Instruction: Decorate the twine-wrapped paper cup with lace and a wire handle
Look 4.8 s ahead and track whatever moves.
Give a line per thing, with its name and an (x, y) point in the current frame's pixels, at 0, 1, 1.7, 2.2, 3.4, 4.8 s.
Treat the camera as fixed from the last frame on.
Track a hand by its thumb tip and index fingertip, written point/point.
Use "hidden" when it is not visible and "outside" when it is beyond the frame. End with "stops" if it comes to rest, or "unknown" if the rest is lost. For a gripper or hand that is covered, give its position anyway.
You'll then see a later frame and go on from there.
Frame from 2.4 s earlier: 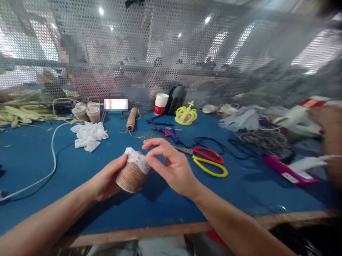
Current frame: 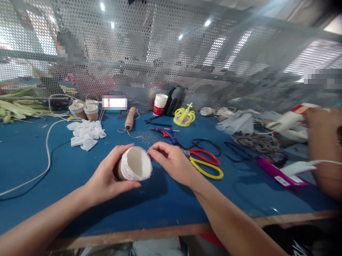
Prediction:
twine-wrapped paper cup with lace trim: (134, 164) (133, 164) (133, 162) (135, 166) (136, 167) (126, 157)
blue hot glue gun: (167, 132) (167, 132) (167, 132) (167, 132) (167, 132) (173, 139)
left hand: (139, 182)/(134, 146) (138, 180)/(136, 146) (137, 179)/(135, 146) (139, 183)/(138, 148) (142, 188)/(135, 148) (116, 145)/(135, 158)
right hand: (150, 151)/(148, 156) (148, 159)/(148, 164) (149, 153)/(149, 161) (149, 157)/(150, 163) (144, 156)/(146, 160) (163, 148)/(160, 152)

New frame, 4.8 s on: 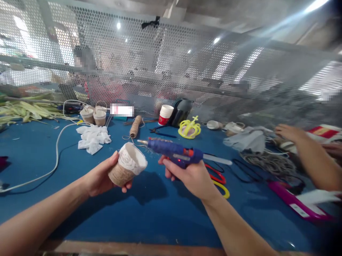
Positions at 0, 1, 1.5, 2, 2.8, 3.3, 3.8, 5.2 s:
twine-wrapped paper cup with lace trim: (128, 165) (127, 165) (125, 162) (125, 160) (122, 156) (121, 153) (121, 151) (124, 164)
blue hot glue gun: (174, 151) (169, 159) (169, 159) (170, 159) (170, 160) (170, 161) (170, 160) (161, 152)
left hand: (119, 152)/(136, 166) (120, 151)/(135, 163) (119, 150)/(132, 156) (116, 150)/(131, 153) (114, 148)/(126, 148) (113, 147)/(124, 144) (114, 147)/(123, 141) (111, 148)/(137, 164)
right hand: (164, 159)/(161, 163) (165, 162)/(162, 166) (165, 163)/(162, 167) (166, 162)/(163, 166) (165, 163)/(163, 170) (166, 162)/(163, 168) (165, 163)/(162, 170) (159, 158)/(157, 167)

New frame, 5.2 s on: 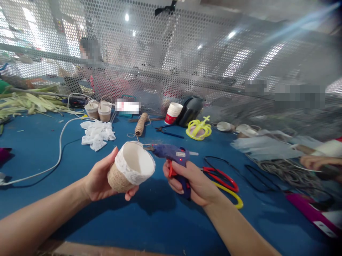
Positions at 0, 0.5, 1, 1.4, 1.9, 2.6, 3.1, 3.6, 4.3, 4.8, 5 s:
twine-wrapped paper cup with lace trim: (131, 166) (130, 164) (129, 162) (128, 161) (128, 159) (129, 163) (131, 161) (132, 157) (132, 157) (131, 159) (130, 160)
blue hot glue gun: (173, 156) (176, 156) (172, 154) (171, 155) (175, 156) (175, 159) (184, 152) (170, 155) (175, 155) (181, 156) (177, 157)
left hand: (117, 147)/(145, 167) (122, 148)/(137, 166) (116, 146)/(138, 160) (113, 144)/(138, 155) (116, 145)/(137, 153) (121, 148)/(138, 162) (118, 149)/(136, 155) (116, 151)/(136, 147) (116, 151)/(137, 148) (121, 151)/(136, 148) (121, 148)/(136, 153)
right hand: (169, 162)/(166, 171) (168, 163)/(169, 174) (170, 160)/(168, 172) (170, 161)/(167, 174) (166, 164)/(164, 176) (167, 168)/(170, 175) (176, 160)/(171, 170) (170, 160)/(166, 174) (167, 162)/(162, 173) (170, 165)/(174, 178) (169, 165)/(171, 176)

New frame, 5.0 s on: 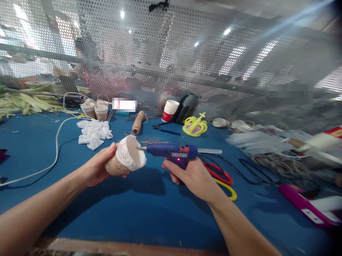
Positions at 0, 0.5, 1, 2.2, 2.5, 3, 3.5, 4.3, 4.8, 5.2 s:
blue hot glue gun: (172, 152) (177, 147) (166, 150) (175, 151) (174, 151) (174, 155) (175, 153) (181, 147) (175, 156) (175, 156)
left hand: (117, 145)/(132, 149) (114, 147)/(131, 143) (115, 146)/(132, 143) (120, 151)/(134, 146) (118, 147)/(135, 154) (119, 147)/(135, 161) (119, 147)/(135, 159) (122, 157)/(130, 143) (123, 155)/(125, 138) (123, 157)/(124, 140)
right hand: (164, 160)/(167, 171) (170, 154)/(167, 167) (164, 155)/(161, 170) (166, 161)/(170, 173) (167, 160)/(169, 170) (168, 166)/(172, 174) (168, 164)/(176, 179) (172, 155)/(167, 158) (167, 163)/(164, 164) (167, 163)/(162, 163)

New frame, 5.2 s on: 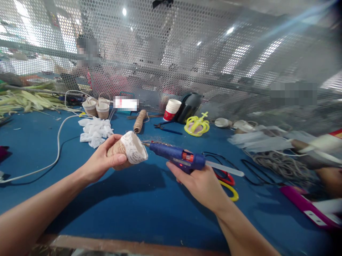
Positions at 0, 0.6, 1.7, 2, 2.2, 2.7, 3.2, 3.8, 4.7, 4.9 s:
twine-wrapped paper cup with lace trim: (128, 149) (126, 147) (129, 151) (127, 149) (126, 147) (124, 143) (123, 142) (133, 151) stops
blue hot glue gun: (177, 156) (178, 156) (178, 156) (178, 157) (178, 158) (178, 158) (180, 157) (173, 147) (175, 151) (180, 150)
left hand: (125, 156)/(126, 139) (125, 157)/(124, 138) (130, 165)/(127, 143) (129, 161)/(125, 141) (128, 159)/(123, 139) (127, 156)/(120, 135) (126, 153)/(119, 133) (122, 154)/(136, 143) (129, 156)/(133, 143) (128, 157)/(134, 143)
right hand: (170, 162)/(165, 162) (170, 163)/(165, 164) (172, 164)/(166, 161) (172, 165)/(167, 163) (172, 165)/(167, 164) (172, 166)/(167, 163) (171, 166)/(172, 173) (173, 153)/(170, 161) (168, 159)/(177, 172) (171, 158)/(179, 173)

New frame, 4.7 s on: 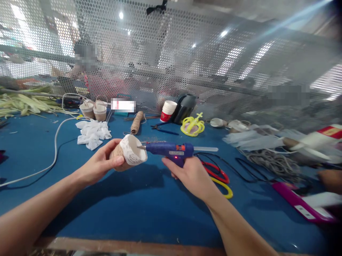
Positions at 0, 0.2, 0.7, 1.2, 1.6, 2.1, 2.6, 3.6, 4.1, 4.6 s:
blue hot glue gun: (170, 151) (174, 149) (173, 150) (174, 149) (174, 145) (164, 149) (170, 150) (173, 149) (169, 146) (164, 149)
left hand: (125, 156)/(129, 143) (124, 157)/(130, 143) (125, 161)/(130, 145) (125, 162)/(130, 145) (123, 163)/(128, 141) (122, 162)/(126, 141) (127, 161)/(127, 142) (129, 168)/(129, 146) (124, 162)/(130, 142) (125, 162)/(128, 140)
right hand: (163, 158)/(172, 171) (166, 158)/(174, 172) (166, 160)/(178, 173) (167, 158)/(178, 172) (168, 152)/(168, 163) (161, 155)/(161, 166) (161, 156)/(168, 172) (164, 158)/(177, 175) (164, 153)/(165, 163) (157, 155)/(159, 167)

